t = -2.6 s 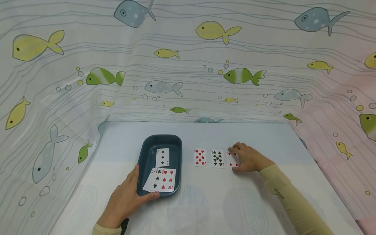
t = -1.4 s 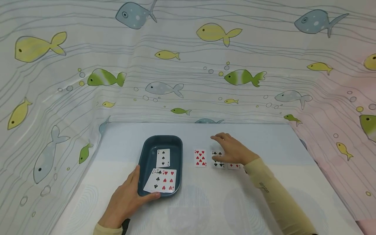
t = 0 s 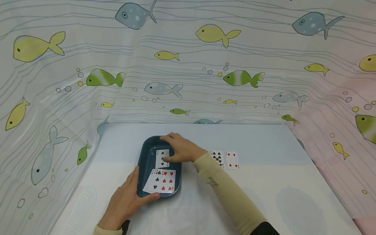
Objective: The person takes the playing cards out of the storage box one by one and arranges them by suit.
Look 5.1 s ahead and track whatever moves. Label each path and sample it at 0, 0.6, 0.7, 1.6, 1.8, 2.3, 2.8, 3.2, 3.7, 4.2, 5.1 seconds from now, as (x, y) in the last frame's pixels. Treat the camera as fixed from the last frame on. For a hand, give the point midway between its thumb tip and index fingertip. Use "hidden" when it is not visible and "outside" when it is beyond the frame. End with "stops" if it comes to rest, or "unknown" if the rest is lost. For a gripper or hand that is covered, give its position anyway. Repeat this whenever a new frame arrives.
three of spades card: (162, 159) (162, 159) (162, 159) (161, 159) (161, 159) (161, 159) (161, 158) (160, 156) (163, 152) (181, 151) (215, 149)
right hand: (158, 149) (154, 156) (155, 157) (157, 159) (157, 159) (157, 159) (156, 157) (155, 155) (159, 152) (176, 150) (211, 149)

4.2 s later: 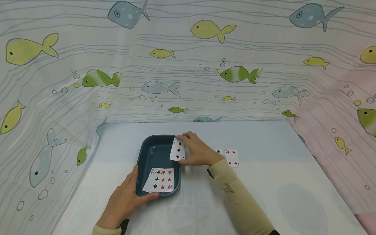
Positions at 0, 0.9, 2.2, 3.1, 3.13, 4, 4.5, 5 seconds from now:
three of spades card: (178, 150) (213, 148) (246, 157) stops
right hand: (174, 149) (209, 148) (243, 158) (245, 158) (244, 158) (229, 149) (216, 150) (198, 151)

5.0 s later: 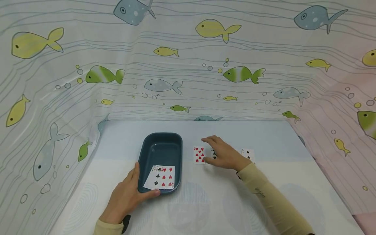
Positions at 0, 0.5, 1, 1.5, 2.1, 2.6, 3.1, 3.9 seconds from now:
right hand: (200, 150) (183, 148) (165, 147) (156, 165) (159, 177) (161, 178) (160, 178) (156, 175)

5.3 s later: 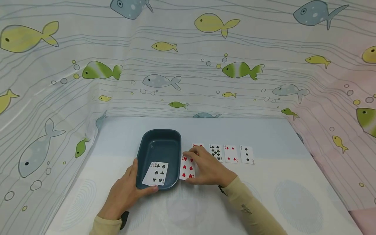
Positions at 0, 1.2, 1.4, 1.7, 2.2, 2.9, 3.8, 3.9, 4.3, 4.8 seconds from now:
six of hearts card: (187, 167) (198, 176) stops
right hand: (181, 168) (191, 177) (191, 177) (191, 171) (184, 161) (169, 153) (147, 167) (146, 169) (151, 175) (152, 175)

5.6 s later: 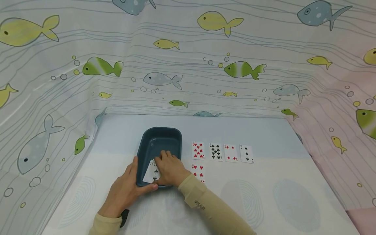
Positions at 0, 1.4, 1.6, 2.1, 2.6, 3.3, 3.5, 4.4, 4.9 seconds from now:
six of clubs card: (156, 172) (157, 167) (157, 168) (170, 158) (192, 153) (212, 156) (215, 161) (219, 174) (219, 175)
right hand: (151, 172) (147, 165) (147, 166) (161, 156) (183, 151) (202, 157) (205, 161) (210, 174) (210, 174)

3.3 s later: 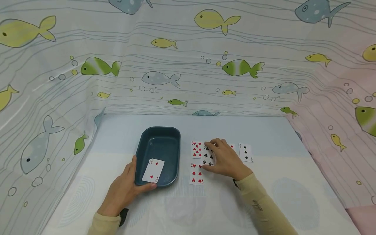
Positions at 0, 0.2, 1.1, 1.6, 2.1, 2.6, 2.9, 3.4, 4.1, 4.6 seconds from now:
six of clubs card: (208, 155) (211, 159) (215, 173) stops
right hand: (200, 156) (204, 160) (208, 173) (209, 173) (205, 170) (198, 159) (190, 147) (173, 148) (157, 156) (148, 155)

